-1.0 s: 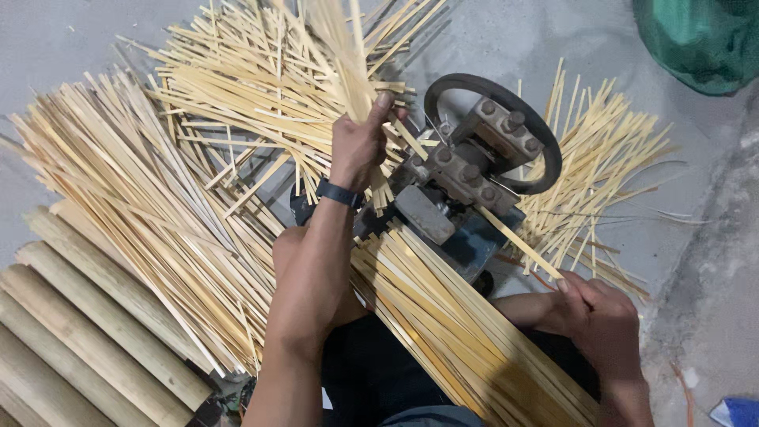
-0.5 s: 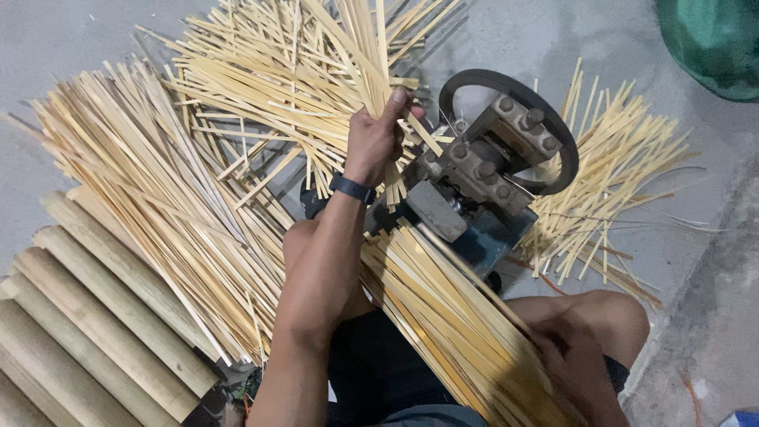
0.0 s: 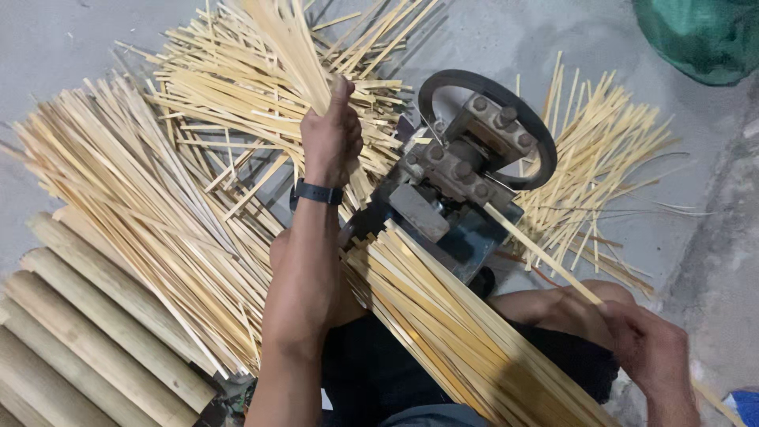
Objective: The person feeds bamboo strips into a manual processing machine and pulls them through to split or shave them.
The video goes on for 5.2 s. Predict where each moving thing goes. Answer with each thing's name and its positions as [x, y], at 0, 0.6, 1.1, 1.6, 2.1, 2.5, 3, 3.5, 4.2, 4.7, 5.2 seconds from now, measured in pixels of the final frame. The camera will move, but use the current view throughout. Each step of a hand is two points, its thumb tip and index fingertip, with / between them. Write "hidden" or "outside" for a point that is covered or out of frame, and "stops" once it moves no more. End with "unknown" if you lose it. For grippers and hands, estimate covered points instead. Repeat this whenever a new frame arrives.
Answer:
bundle of bamboo strips: [313, 81] [359, 82] [309, 80] [327, 82] [353, 84] [357, 84] [310, 77] [348, 82] [345, 84] [351, 85] [351, 82]
thin bamboo strip: [587, 294] [504, 228] [383, 137] hidden hidden hidden hidden hidden hidden hidden hidden
thin bamboo strip: hidden hidden [518, 319] [565, 272] [500, 227] [408, 141] hidden hidden hidden hidden hidden
thin bamboo strip: hidden hidden hidden hidden hidden [519, 318] [585, 296] [505, 232] hidden hidden hidden
thin bamboo strip: hidden hidden hidden hidden hidden hidden hidden hidden [582, 289] [512, 242] hidden
left hand: [335, 78]/[352, 97] [387, 94]/[400, 109] [336, 78]/[360, 91] [348, 80]/[368, 95] [388, 100]/[395, 118] [382, 95]/[396, 108] [331, 80]/[352, 99] [384, 95]/[389, 108] [385, 98]/[386, 111] [390, 100]/[392, 117] [389, 98]/[389, 112]
right hand: [608, 312]/[613, 312] [561, 297]/[557, 295] [539, 334]/[545, 325] [618, 319]/[620, 314] [565, 288]/[568, 281] [532, 328]/[536, 321] [597, 312]/[599, 304] [543, 295]/[548, 282] [607, 310]/[609, 300] [554, 299]/[556, 291] [554, 335]/[554, 329]

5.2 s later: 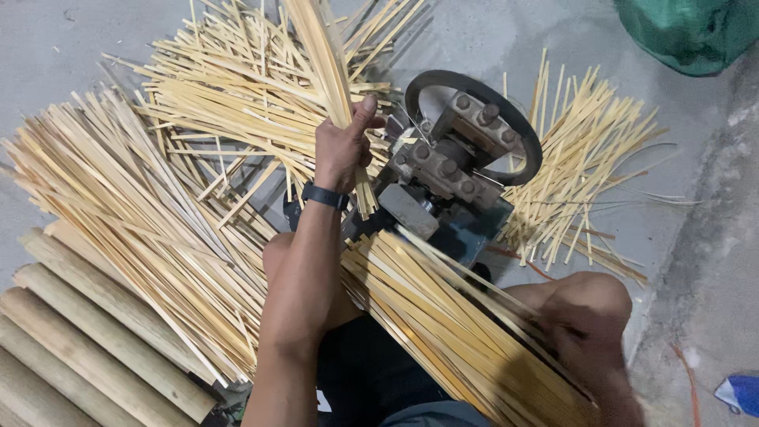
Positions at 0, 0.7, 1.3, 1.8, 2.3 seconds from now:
thin bamboo strip: [516, 302] [546, 272] hidden hidden hidden
thin bamboo strip: hidden hidden [526, 303] [532, 257] hidden
left hand: [371, 100]/[373, 114] [372, 104]/[376, 117] [353, 92]/[369, 111] [364, 97]/[370, 119] [371, 95]/[375, 107]
right hand: [548, 328]/[548, 321] [568, 292]/[568, 278] [564, 329]/[567, 320] [558, 278]/[561, 268] [523, 305]/[521, 296]

